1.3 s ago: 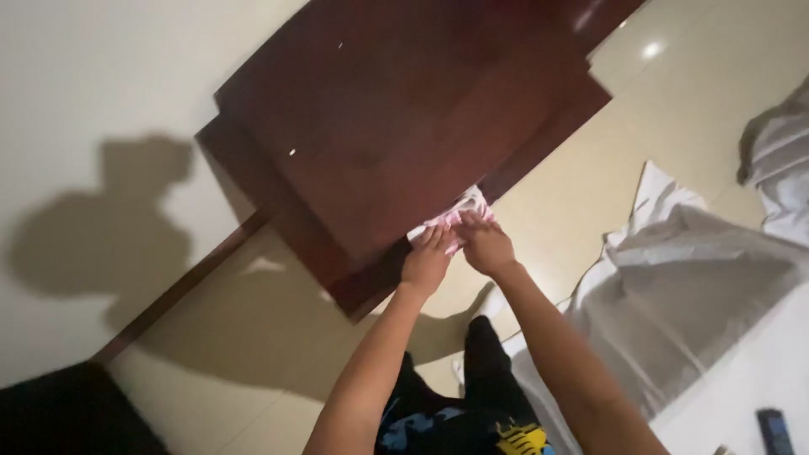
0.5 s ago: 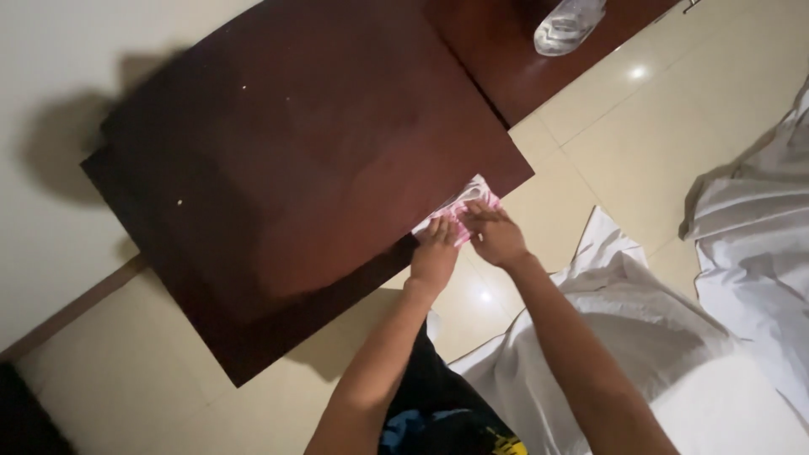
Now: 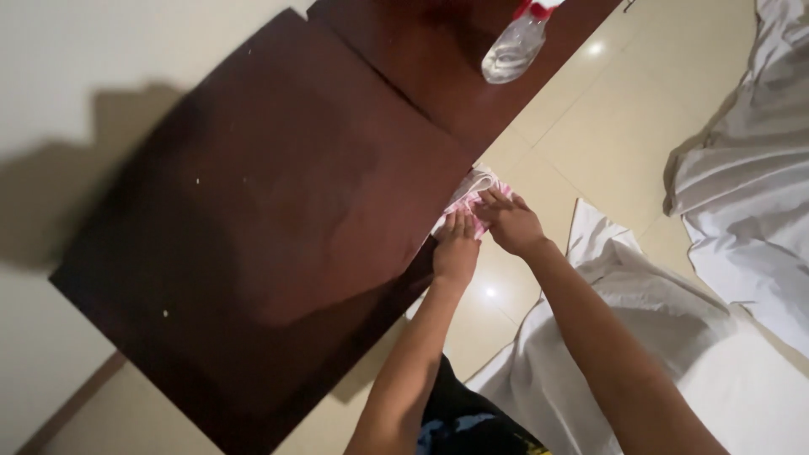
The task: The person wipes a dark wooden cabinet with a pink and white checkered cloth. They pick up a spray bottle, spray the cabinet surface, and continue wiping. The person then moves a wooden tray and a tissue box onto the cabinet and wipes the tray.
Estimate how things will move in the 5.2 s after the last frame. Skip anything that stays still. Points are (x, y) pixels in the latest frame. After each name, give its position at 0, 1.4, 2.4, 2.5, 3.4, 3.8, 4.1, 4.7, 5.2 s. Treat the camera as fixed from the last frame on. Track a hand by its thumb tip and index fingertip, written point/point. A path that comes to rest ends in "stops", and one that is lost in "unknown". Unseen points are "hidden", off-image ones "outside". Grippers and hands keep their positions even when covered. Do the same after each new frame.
pink and white checkered cloth: (470, 205) (398, 210) (397, 196) (398, 189) (408, 154) (404, 141) (406, 192) (381, 107) (374, 140)
left hand: (480, 243)/(467, 213) (369, 246)/(332, 202) (344, 179)/(338, 150) (345, 180)/(343, 151) (345, 168)/(344, 142) (344, 167)/(334, 136) (346, 173)/(334, 137) (341, 178)/(327, 136) (320, 163)/(309, 129)
right hand: (489, 223)/(474, 207) (394, 250)/(380, 218) (382, 225)/(380, 199) (383, 224)/(380, 198) (390, 185)/(386, 158) (388, 172)/(388, 148) (387, 221)/(389, 198) (358, 132)/(359, 94) (357, 172)/(350, 128)

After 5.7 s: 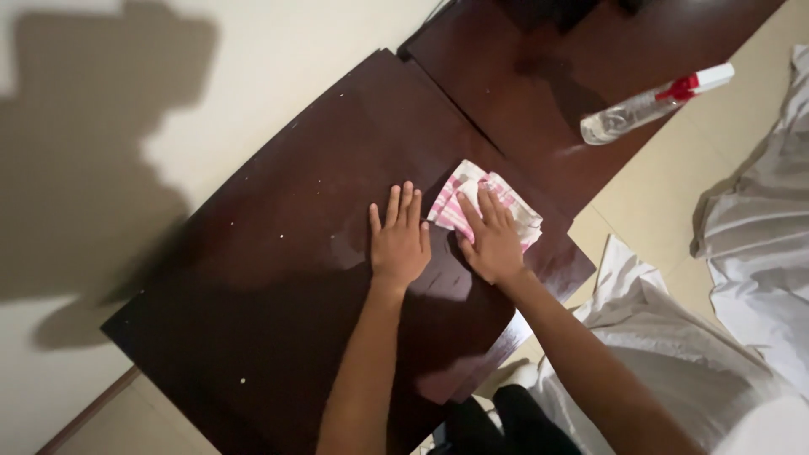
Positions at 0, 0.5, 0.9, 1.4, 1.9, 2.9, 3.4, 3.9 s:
pink and white checkered cloth: (484, 206) (485, 207) (486, 204) (485, 204) (458, 151) (460, 175) (437, 100) (474, 218)
left hand: (424, 223)/(414, 191) (431, 223)/(415, 190) (432, 223)/(415, 189) (395, 163)/(381, 131) (389, 163)/(379, 131) (389, 163)/(378, 118) (390, 165)/(381, 119) (394, 162)/(386, 117)
right hand: (461, 237)/(462, 194) (462, 236)/(465, 195) (462, 234)/(463, 193) (461, 233)/(464, 191) (432, 181)/(434, 138) (438, 205)/(439, 162) (416, 130)/(418, 82) (451, 253)/(453, 206)

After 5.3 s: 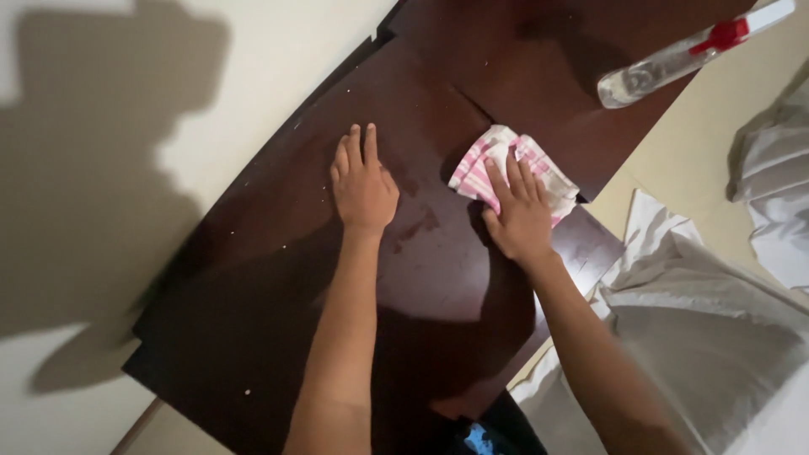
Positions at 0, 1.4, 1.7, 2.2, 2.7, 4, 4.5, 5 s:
pink and white checkered cloth: (513, 174) (517, 318) (508, 317) (442, 352) (439, 352) (430, 336) (417, 341) (351, 352)
left hand: (380, 169)/(366, 126) (490, 362)/(480, 318) (476, 360)/(468, 326) (451, 393)/(411, 357) (416, 377)/(385, 344) (437, 371)/(412, 333) (426, 394)/(394, 349) (365, 393)/(332, 365)
right hand: (487, 211)/(491, 161) (514, 361)/(494, 335) (511, 358)/(507, 308) (454, 385)/(431, 352) (475, 331)/(453, 310) (446, 357)/(438, 324) (439, 366)/(416, 327) (389, 360)/(347, 349)

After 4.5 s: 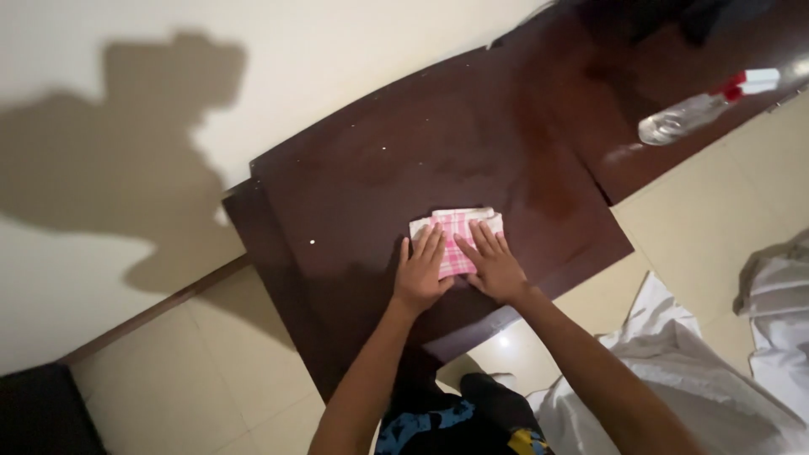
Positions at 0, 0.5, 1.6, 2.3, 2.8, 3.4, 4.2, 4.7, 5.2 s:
pink and white checkered cloth: (456, 240) (401, 237) (411, 235) (407, 239) (408, 238) (419, 238) (441, 226) (400, 272) (411, 270)
left hand: (452, 278)/(441, 233) (400, 273)/(386, 238) (399, 268)/(395, 230) (388, 278)/(391, 237) (379, 274)/(395, 241) (367, 255)/(389, 232) (366, 247)/(381, 213) (364, 239)/(381, 215) (364, 239)/(381, 217)
right hand: (463, 276)/(457, 235) (423, 262)/(398, 235) (409, 289)/(421, 248) (386, 288)/(413, 255) (391, 281)/(414, 250) (402, 280)/(427, 255) (399, 221)/(435, 201) (383, 250)/(420, 233) (392, 249)/(429, 241)

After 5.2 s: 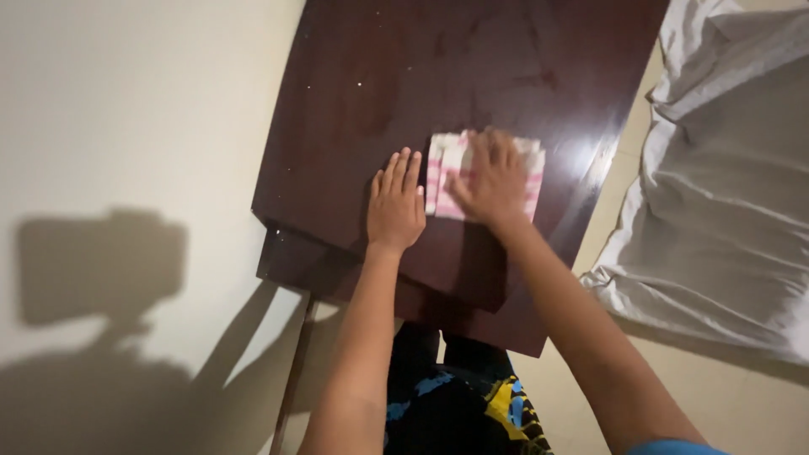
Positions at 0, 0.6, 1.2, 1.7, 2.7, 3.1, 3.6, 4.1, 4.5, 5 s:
pink and white checkered cloth: (484, 177) (507, 103) (488, 150) (502, 189) (518, 181) (519, 172) (510, 178) (502, 175) (514, 156) (495, 210)
right hand: (450, 174)/(474, 135) (474, 100)/(493, 64) (458, 143)/(478, 107) (477, 185)/(490, 153) (498, 172)/(515, 143) (497, 160)/(513, 131) (487, 166)/(504, 137) (480, 166)/(495, 137) (489, 151)/(511, 117) (455, 219)/(489, 169)

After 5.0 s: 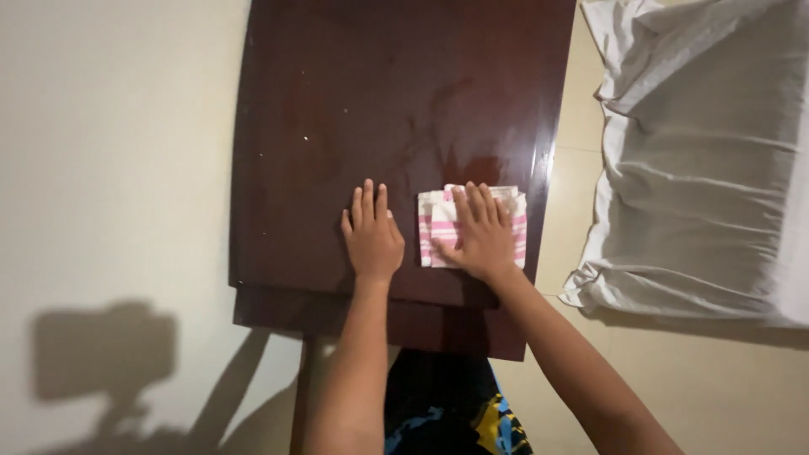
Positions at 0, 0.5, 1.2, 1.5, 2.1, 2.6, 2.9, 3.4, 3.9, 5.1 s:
pink and white checkered cloth: (471, 227) (475, 241) (466, 257) (471, 260) (491, 266) (463, 237) (481, 164) (514, 39) outside outside
left hand: (388, 213)/(380, 186) (395, 217)/(385, 190) (452, 311)/(424, 254) (467, 302)/(443, 267) (516, 302)/(480, 268) (465, 270)/(445, 243) (477, 199)/(458, 170) (516, 77)/(490, 49) (482, 18)/outside outside
right hand: (434, 242)/(458, 189) (438, 253)/(464, 200) (472, 294)/(449, 243) (513, 290)/(468, 268) (537, 270)/(498, 273) (511, 238)/(479, 233) (527, 154)/(495, 151) (568, 12)/(529, 15) outside outside

